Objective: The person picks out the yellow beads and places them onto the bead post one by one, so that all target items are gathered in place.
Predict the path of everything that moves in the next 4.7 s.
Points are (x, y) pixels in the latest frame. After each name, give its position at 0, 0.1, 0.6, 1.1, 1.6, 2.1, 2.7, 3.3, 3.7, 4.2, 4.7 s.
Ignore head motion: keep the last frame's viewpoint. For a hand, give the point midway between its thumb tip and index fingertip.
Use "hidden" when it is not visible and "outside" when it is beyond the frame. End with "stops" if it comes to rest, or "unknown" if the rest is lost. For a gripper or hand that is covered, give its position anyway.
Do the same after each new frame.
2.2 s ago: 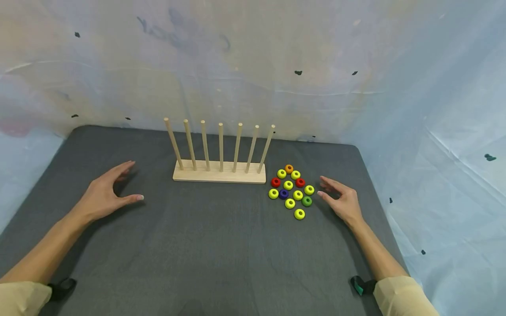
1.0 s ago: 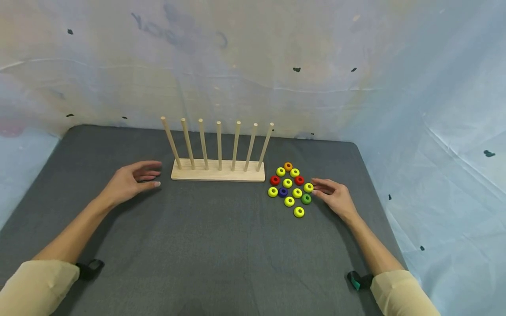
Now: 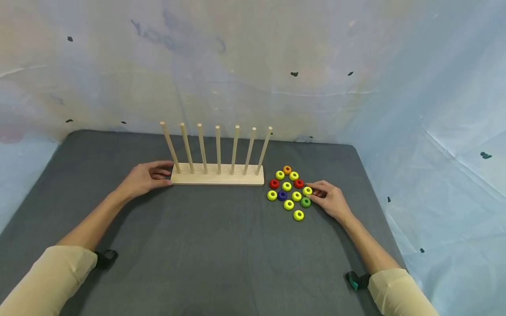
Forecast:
yellow bead: (308, 190) (307, 191) (308, 189) (309, 185) (309, 179) (305, 172) (299, 160) (291, 146) (287, 136) (281, 123) (271, 117)
right hand: (304, 192) (304, 192) (304, 190) (306, 185) (305, 180) (301, 173) (294, 160) (287, 147) (282, 137) (277, 124) (266, 118)

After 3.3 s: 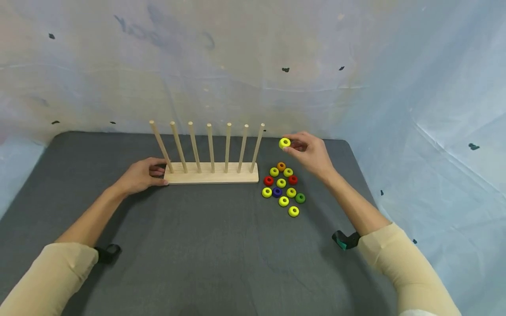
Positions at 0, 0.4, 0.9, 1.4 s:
yellow bead: (285, 143) (280, 133) (274, 119) (263, 114)
right hand: (281, 144) (275, 134) (270, 121) (259, 115)

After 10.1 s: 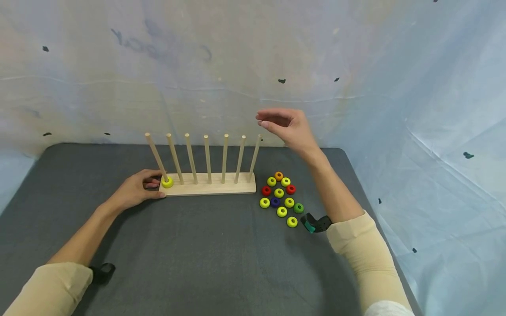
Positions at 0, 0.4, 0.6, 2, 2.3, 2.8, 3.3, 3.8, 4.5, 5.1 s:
right hand: (257, 119) (270, 126) (276, 132) (287, 169) (287, 175) (285, 180) (284, 182) (282, 183) (283, 180) (284, 173)

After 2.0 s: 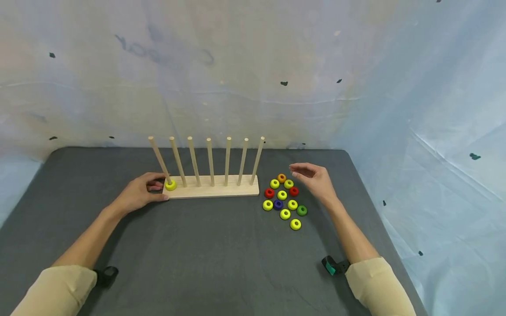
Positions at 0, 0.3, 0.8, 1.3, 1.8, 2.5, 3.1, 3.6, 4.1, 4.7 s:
yellow bead: (289, 184) (289, 184) (289, 184) (289, 184) (288, 184) (290, 182) (291, 175) (288, 170) (286, 164) (281, 154)
right hand: (289, 171) (290, 177) (288, 182) (287, 184) (285, 184) (286, 182) (287, 175) (284, 170) (282, 163) (277, 155)

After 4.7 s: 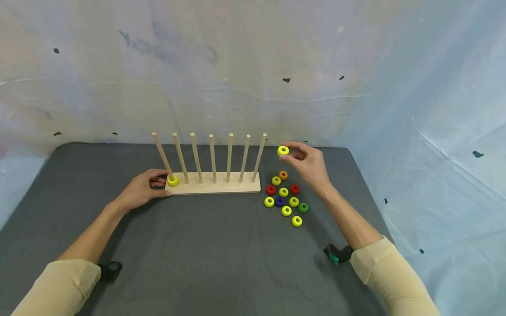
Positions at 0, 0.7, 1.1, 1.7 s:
yellow bead: (283, 151) (277, 136) (271, 128) (253, 126)
right hand: (279, 152) (272, 137) (266, 129) (249, 127)

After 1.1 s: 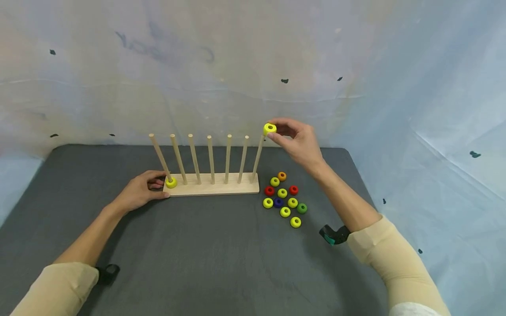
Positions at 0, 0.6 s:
yellow bead: (270, 129) (251, 127)
right hand: (264, 129) (247, 128)

